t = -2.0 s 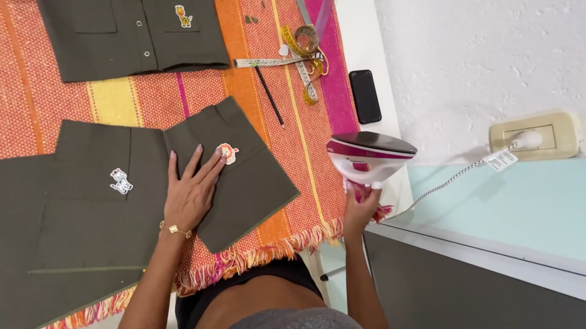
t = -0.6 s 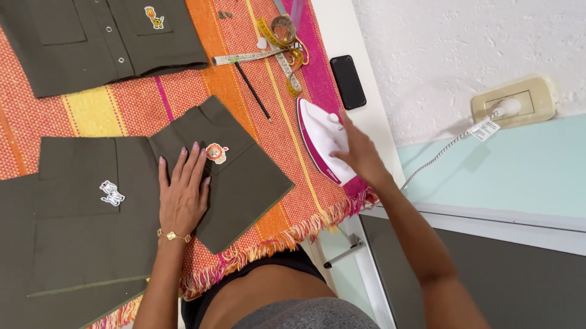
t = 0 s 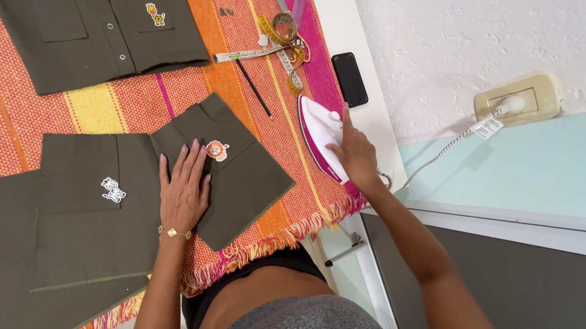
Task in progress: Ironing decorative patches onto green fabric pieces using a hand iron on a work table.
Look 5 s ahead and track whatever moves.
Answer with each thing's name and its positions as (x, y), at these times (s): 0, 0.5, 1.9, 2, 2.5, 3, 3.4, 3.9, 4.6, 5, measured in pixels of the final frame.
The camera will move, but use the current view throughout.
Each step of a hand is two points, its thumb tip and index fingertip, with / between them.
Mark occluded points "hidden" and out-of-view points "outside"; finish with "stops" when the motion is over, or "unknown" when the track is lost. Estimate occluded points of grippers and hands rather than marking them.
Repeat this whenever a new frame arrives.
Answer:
white and magenta iron: (328, 140) (326, 139) (229, 155) (228, 153) (220, 153) (224, 156) (220, 155) (217, 155) stops
left hand: (209, 174)/(206, 148) (209, 173)/(206, 146) (186, 179)/(178, 149) (186, 179)/(178, 150) (184, 181)/(172, 150) (158, 180)/(138, 156) (32, 228)/(14, 217) (37, 228)/(30, 222) (60, 217)/(56, 227) (57, 215)/(54, 227)
right hand: (326, 147)/(346, 107) (321, 142)/(345, 106) (231, 154)/(244, 146) (230, 152)/(244, 142) (219, 151)/(234, 142) (219, 153)/(234, 142) (216, 150)/(231, 136) (212, 150)/(230, 138) (208, 150)/(222, 133) (207, 153)/(226, 139)

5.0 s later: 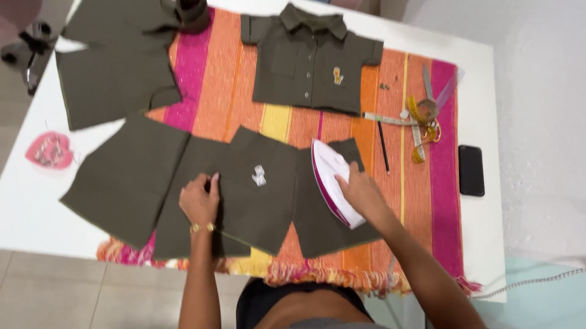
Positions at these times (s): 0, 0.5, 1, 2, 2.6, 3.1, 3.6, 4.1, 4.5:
white and magenta iron: (337, 183) (331, 178) (330, 177) (329, 180) (330, 179) (329, 174) (330, 177) (330, 176) (326, 170)
left hand: (217, 176)/(210, 183) (258, 178)/(263, 175) (289, 178)/(282, 152) (229, 184)/(206, 167) stops
right hand: (334, 177)/(349, 173) (331, 171)/(346, 172) (330, 169)/(345, 171) (329, 173)/(344, 171) (329, 171)/(346, 169) (327, 165)/(344, 167) (326, 165)/(344, 168) (327, 166)/(345, 169) (326, 160)/(342, 163)

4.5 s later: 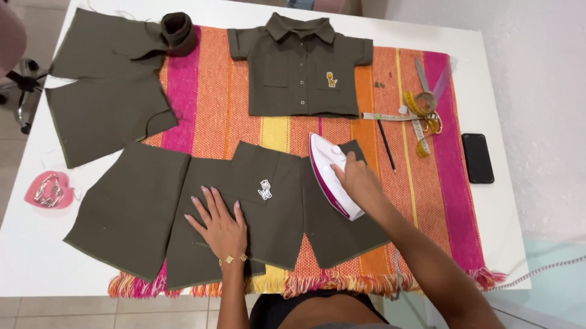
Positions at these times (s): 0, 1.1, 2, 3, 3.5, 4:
white and magenta iron: (334, 175) (335, 177) (374, 233) (430, 241) (425, 237) (406, 230)
left hand: (237, 203)/(213, 188) (237, 204)/(212, 188) (238, 203)/(213, 188) (346, 194)/(339, 182) (347, 187)/(342, 180) (346, 190)/(342, 183)
right hand: (333, 166)/(349, 166) (334, 169)/(350, 169) (376, 227)/(393, 224) (434, 243)/(447, 245) (430, 236)/(443, 239) (411, 227)/(423, 227)

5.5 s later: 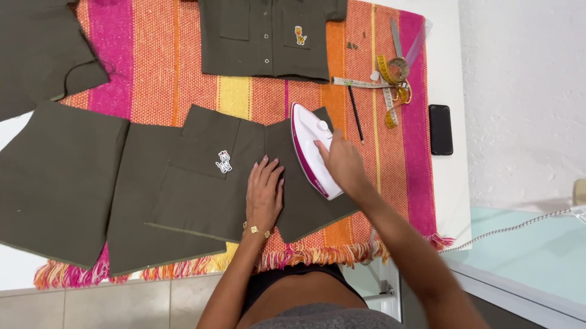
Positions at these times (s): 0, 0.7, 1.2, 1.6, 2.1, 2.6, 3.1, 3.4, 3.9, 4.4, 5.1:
white and magenta iron: (316, 151) (317, 155) (325, 166) (341, 195) (377, 215) (377, 215) (376, 212) (347, 175) (316, 155) stops
white zebra patch: (223, 162) (223, 162) (223, 162) (223, 162) (223, 162) (223, 162) (223, 162) (223, 162) (223, 162) (223, 159) (246, 185)
left hand: (282, 180)/(284, 169) (282, 180)/(284, 165) (283, 179)/(284, 163) (282, 180)/(285, 165) (312, 167)/(313, 154) (303, 150)/(301, 154) (307, 157)/(308, 145) (281, 163)/(287, 153) (222, 176)/(209, 168) (227, 167)/(210, 152) (239, 189)/(240, 199)
right hand: (315, 141)/(334, 143) (317, 149)/(335, 147) (324, 161)/(344, 157) (340, 192)/(358, 194) (379, 212)/(393, 213) (380, 212)/(393, 210) (378, 209)/(391, 208) (347, 172)/(363, 172) (316, 148)/(335, 147) stops

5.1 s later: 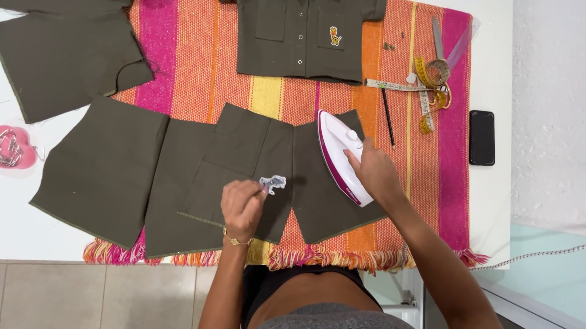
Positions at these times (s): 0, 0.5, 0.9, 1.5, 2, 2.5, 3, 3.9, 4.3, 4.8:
white and magenta iron: (344, 157) (343, 157) (343, 157) (343, 157) (344, 157) (345, 158) (343, 156) (348, 163) (368, 179) (423, 203)
white zebra patch: (273, 184) (246, 156) stops
left hand: (266, 187)/(266, 196) (240, 157)/(236, 159) (242, 158)/(237, 161) (202, 159)/(215, 175) (209, 158)/(215, 178) (207, 159)/(213, 179) (207, 157)/(213, 177) (208, 158)/(214, 177) (211, 158)/(217, 177) (339, 166)/(331, 150)
right hand: (345, 152)/(364, 153) (344, 151)/(363, 152) (344, 151)/(363, 153) (345, 151)/(364, 151) (346, 151)/(363, 152) (348, 163)/(363, 140) (342, 163)/(360, 138) (346, 148)/(355, 157) (369, 167)/(377, 176) (431, 195)/(430, 208)

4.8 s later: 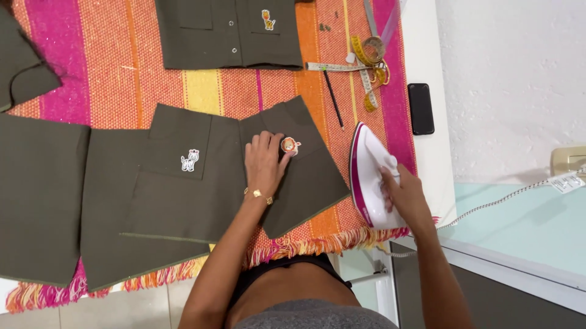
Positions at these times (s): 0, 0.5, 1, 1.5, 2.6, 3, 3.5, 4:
white and magenta iron: (376, 177) (373, 179) (347, 180) (323, 169) (315, 166) (357, 176) (301, 161) (291, 148)
left hand: (292, 153)/(282, 138) (292, 151)/(282, 140) (255, 174)/(267, 161) (263, 189)/(271, 174) (259, 187)/(269, 175) (259, 187)/(269, 176) (274, 209)/(273, 197) (274, 210)/(272, 199)
right hand: (382, 168)/(383, 180) (376, 172)/(377, 179) (344, 175)/(353, 181) (319, 160)/(331, 165) (311, 156)/(324, 162) (354, 170)/(364, 173) (295, 155)/(311, 157) (287, 136)/(303, 142)

